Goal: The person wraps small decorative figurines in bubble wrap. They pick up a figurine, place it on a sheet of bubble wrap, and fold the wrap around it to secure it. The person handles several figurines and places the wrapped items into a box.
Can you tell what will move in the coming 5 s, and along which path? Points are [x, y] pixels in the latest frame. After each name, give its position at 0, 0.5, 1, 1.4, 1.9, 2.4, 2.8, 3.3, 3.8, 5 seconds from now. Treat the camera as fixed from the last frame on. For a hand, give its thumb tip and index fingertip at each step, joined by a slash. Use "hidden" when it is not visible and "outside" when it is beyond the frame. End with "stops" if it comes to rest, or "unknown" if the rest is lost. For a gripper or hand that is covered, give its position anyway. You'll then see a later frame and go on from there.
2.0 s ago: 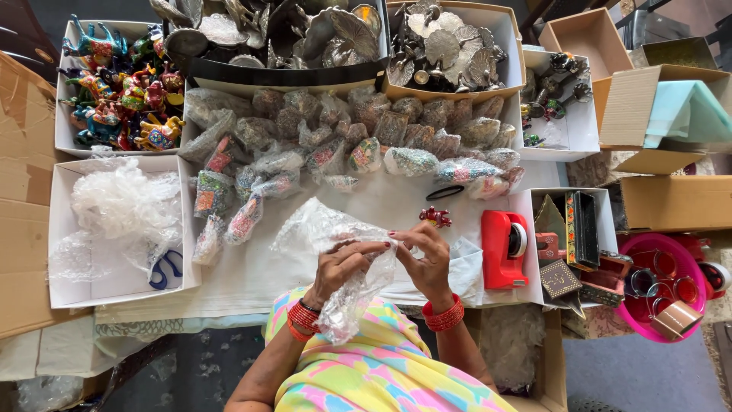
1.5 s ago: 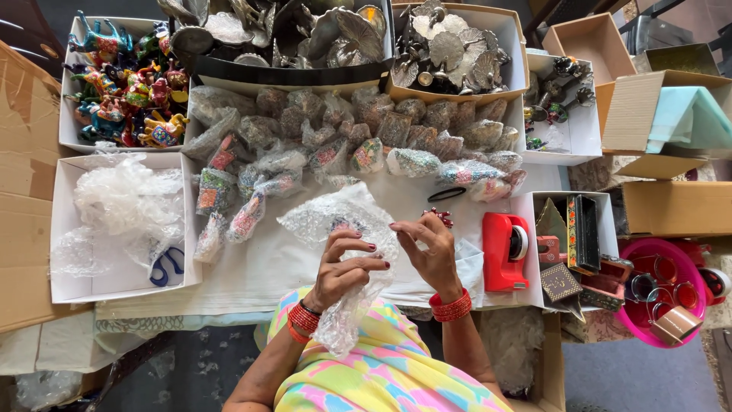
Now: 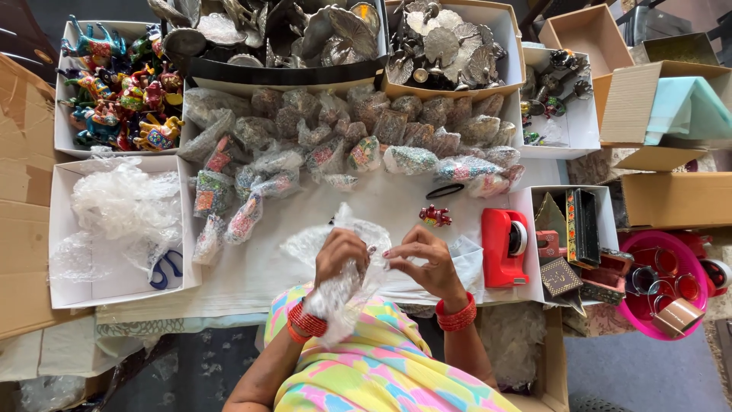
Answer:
clear bubble wrap sheet: [341, 265] [337, 227] [339, 227] [341, 229] [344, 227] [343, 225] [346, 225] [345, 232] [349, 233] [351, 241]
left hand: [370, 265]/[362, 260] [361, 245]/[368, 228] [350, 248]/[368, 221] [365, 230]/[371, 223] [370, 231]/[375, 232] [369, 228]/[371, 225] [372, 231]/[375, 230] [368, 230]/[374, 227] [371, 232]/[376, 226] [376, 238]/[383, 241]
right hand: [386, 272]/[388, 256] [391, 244]/[389, 241] [398, 238]/[396, 231] [389, 248]/[385, 232] [388, 250]/[386, 235] [383, 255]/[378, 238] [383, 256]/[377, 242] [386, 252]/[384, 244] [391, 248]/[389, 236] [388, 259]/[388, 249]

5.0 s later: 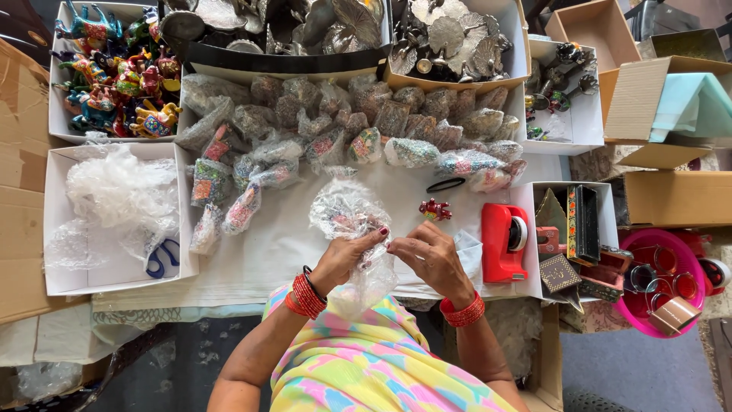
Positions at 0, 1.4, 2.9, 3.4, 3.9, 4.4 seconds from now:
clear bubble wrap sheet: [353, 235] [349, 226] [357, 235] [357, 236] [354, 233] [370, 236]
left hand: [379, 232]/[386, 235] [370, 225]/[371, 210] [388, 246]/[388, 240] [391, 243]/[385, 220] [387, 244]/[389, 245] [361, 229]/[375, 219]
right hand: [391, 254]/[391, 244] [413, 239]/[410, 240] [417, 237]/[411, 251] [411, 248]/[412, 235] [408, 248]/[408, 239] [418, 233]/[422, 230]

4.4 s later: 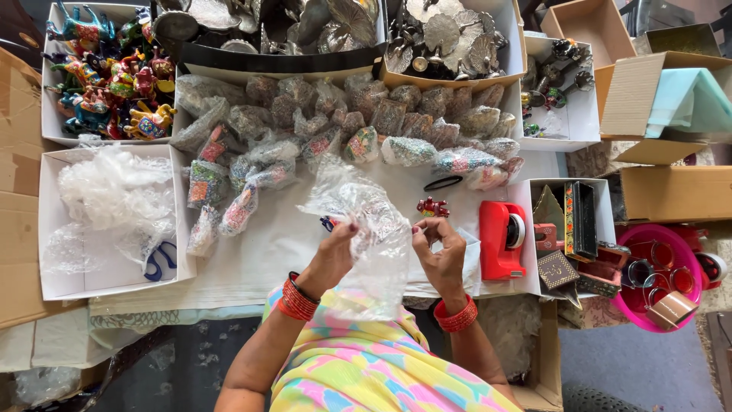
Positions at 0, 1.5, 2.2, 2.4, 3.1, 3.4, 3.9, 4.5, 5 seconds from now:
clear bubble wrap sheet: [366, 235] [326, 225] [329, 209] [326, 209] [321, 215] [317, 203] [318, 207] [317, 210] [320, 228]
left hand: [356, 228]/[370, 218] [381, 232]/[385, 232] [378, 233]/[384, 233] [380, 231]/[383, 230] [373, 234]/[382, 230] [372, 229]/[377, 224] [371, 232]/[378, 223] [381, 243]/[382, 227] [368, 251]/[375, 241]
right hand: [414, 231]/[417, 228] [398, 229]/[395, 227] [426, 211]/[418, 211] [424, 208]/[419, 209] [462, 185]/[454, 184] [430, 208]/[436, 208] [389, 239]/[404, 226] [392, 231]/[394, 225] [390, 237]/[393, 231]

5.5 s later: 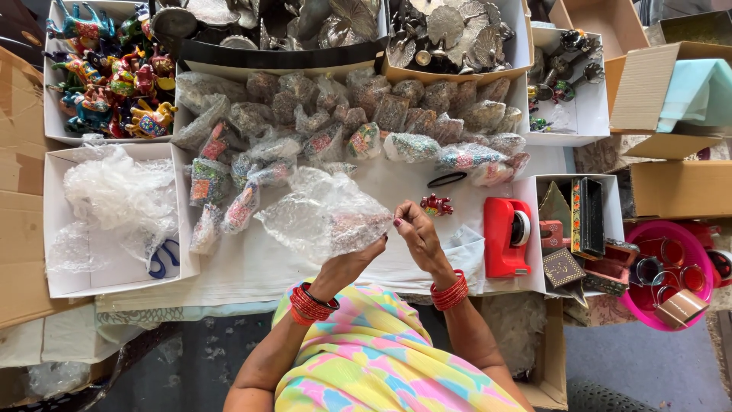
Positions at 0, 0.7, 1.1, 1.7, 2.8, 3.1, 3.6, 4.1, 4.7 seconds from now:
clear bubble wrap sheet: [325, 217] [297, 218] [272, 220] [309, 218] [370, 194] [359, 203] [345, 221] [380, 233] [385, 218]
left hand: [373, 253]/[383, 242] [368, 229]/[367, 224] [350, 248]/[359, 232] [359, 240]/[366, 222] [343, 218]/[360, 198] [356, 218]/[355, 188] [372, 217]/[371, 224] [368, 195]/[352, 183] [358, 192]/[335, 206]
right hand: [397, 222]/[397, 225] [395, 221]/[383, 207] [356, 231]/[355, 223] [401, 208]/[398, 208] [459, 186]/[441, 181] [445, 190]/[431, 181] [441, 197]/[434, 191] [401, 208]/[399, 205] [417, 199]/[414, 198]

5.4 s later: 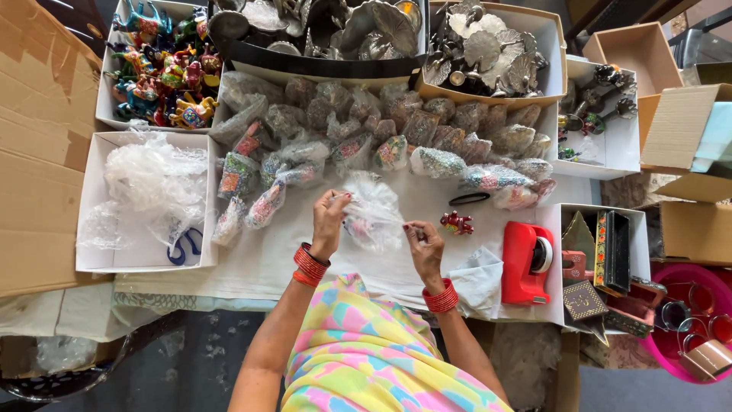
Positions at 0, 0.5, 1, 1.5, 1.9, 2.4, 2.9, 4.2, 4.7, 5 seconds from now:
clear bubble wrap sheet: [372, 212] [318, 175] [351, 155] [351, 155] [351, 155] [351, 155] [351, 155] [329, 162] [332, 179] [345, 191]
small blue painted elephant figurine: [361, 227] [361, 227] [364, 227] [370, 228] [376, 204] [379, 209] [383, 213] hidden [391, 230] [384, 226]
left hand: [348, 195]/[346, 198] [305, 176]/[305, 177] [346, 213]/[359, 202] [365, 241]/[369, 222] [379, 218]/[379, 194] [381, 224]/[383, 198] [382, 226]/[386, 202] [394, 233]/[382, 198] [393, 240]/[393, 221] [379, 243]/[390, 223]
right hand: [408, 226]/[410, 224] [400, 220]/[390, 222] [436, 259]/[439, 240] [460, 349]/[457, 343] [461, 375]/[458, 361] [452, 366]/[456, 368] [471, 298]/[472, 285] [347, 181]/[341, 179] [382, 166]/[372, 151] [409, 247]/[374, 206]

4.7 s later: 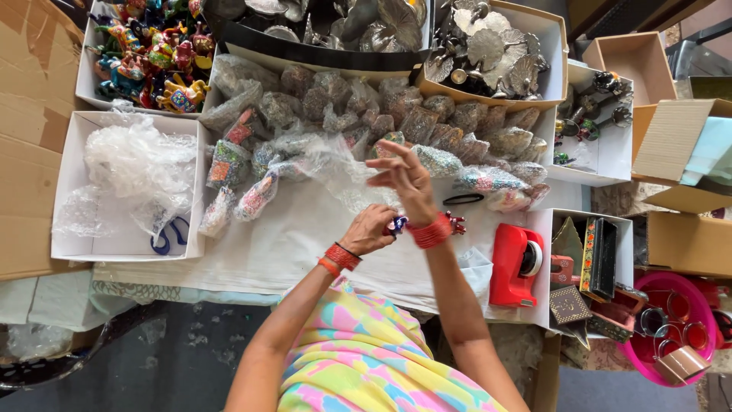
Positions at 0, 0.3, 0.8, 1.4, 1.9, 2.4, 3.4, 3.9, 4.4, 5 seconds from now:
clear bubble wrap sheet: [341, 172] [352, 184] [369, 202] [348, 186] [330, 170] [328, 163] [339, 172] [330, 158] [343, 180] [350, 174]
small blue painted elephant figurine: [395, 225] [392, 223] [383, 159] [343, 217] [352, 206] [368, 203] [379, 201] [380, 190] [389, 207] [396, 205]
left hand: [396, 236]/[396, 217] [387, 240]/[397, 220] [388, 164]/[389, 160] [366, 205]/[369, 203] [352, 198]/[365, 186] [354, 195]/[370, 186] [354, 193]/[371, 187] [355, 196]/[366, 175] [350, 183]/[365, 179] [393, 218]/[392, 184]
right hand: [394, 162]/[382, 145] [419, 246]/[383, 202] [418, 172]/[401, 175] [423, 231]/[418, 235] [409, 234]/[392, 212] [383, 220]/[405, 197] [418, 222]/[436, 206] [382, 213]/[397, 176] [393, 220]/[401, 192] [386, 217]/[395, 190]

